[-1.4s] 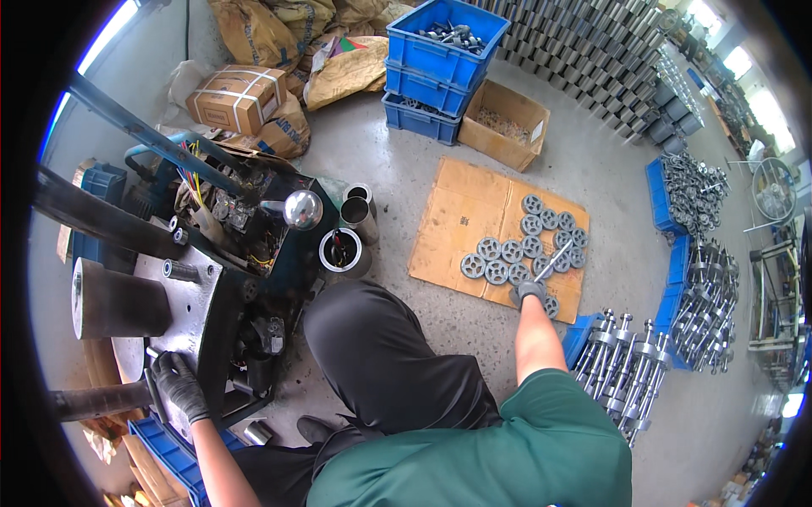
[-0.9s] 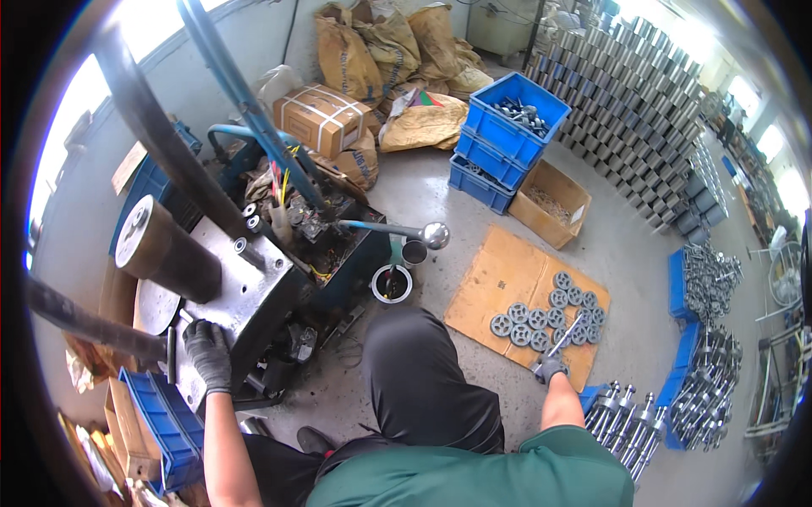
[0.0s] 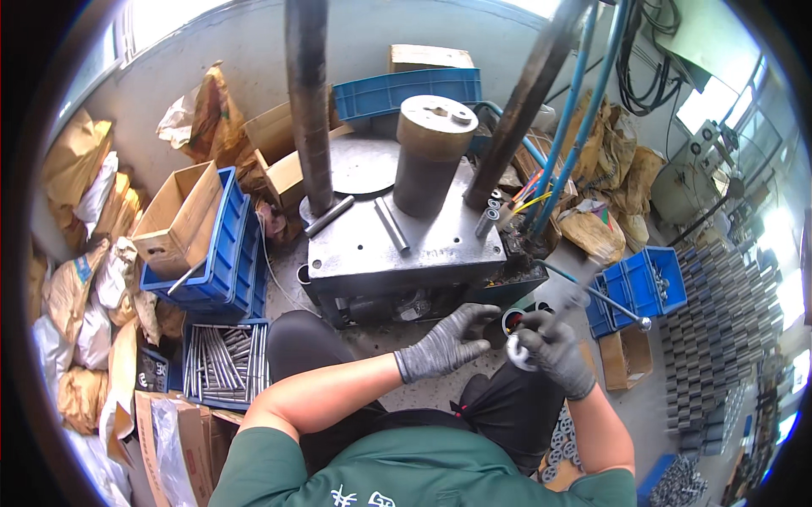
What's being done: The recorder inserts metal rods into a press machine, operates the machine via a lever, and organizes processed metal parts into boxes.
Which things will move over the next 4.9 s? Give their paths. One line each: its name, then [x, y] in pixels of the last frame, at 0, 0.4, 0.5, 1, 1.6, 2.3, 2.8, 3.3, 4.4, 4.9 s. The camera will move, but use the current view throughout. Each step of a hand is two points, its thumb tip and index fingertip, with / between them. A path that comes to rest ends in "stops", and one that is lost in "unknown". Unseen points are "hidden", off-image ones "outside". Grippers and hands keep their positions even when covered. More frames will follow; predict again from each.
steel shaft with gear: [549, 326] [439, 304] [441, 307] [425, 288] [424, 267] [426, 63] [441, 68] stops
steel sleeve tube: [391, 224] [391, 224] [391, 224] [386, 223] [409, 190] [434, 1] [448, 6] [447, 10] [450, 19] [448, 22]
blue press lever with ball knob: [596, 294] [596, 294] [580, 283] [589, 288] [581, 290] [571, 285] [570, 286] [565, 311] stops
left hand: [488, 340]/[496, 314] [459, 321]/[462, 325] [461, 324]/[464, 328] [444, 297]/[448, 306] [441, 279]/[438, 269] [435, 78]/[428, 78] [454, 91]/[445, 86] [453, 80]/[444, 83] stops
right hand: [523, 338]/[524, 323] [574, 302]/[566, 294] [595, 289]/[595, 281] [608, 313]/[613, 283] [612, 303]/[611, 301] [603, 297]/[611, 278] [599, 312]/[601, 297] [582, 364]/[582, 361] [592, 354]/[593, 351] [590, 351]/[594, 350]

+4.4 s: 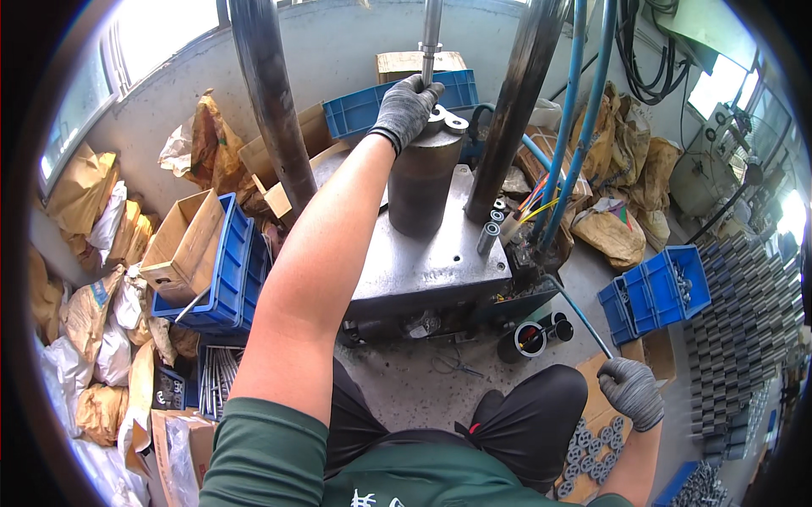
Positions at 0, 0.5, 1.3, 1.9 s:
blue press lever with ball knob: [585, 323] [585, 322] [617, 265] [585, 320]
right hand: [604, 378]/[605, 375] [602, 375]/[607, 373] [671, 215]/[672, 200] [605, 383]/[603, 377]

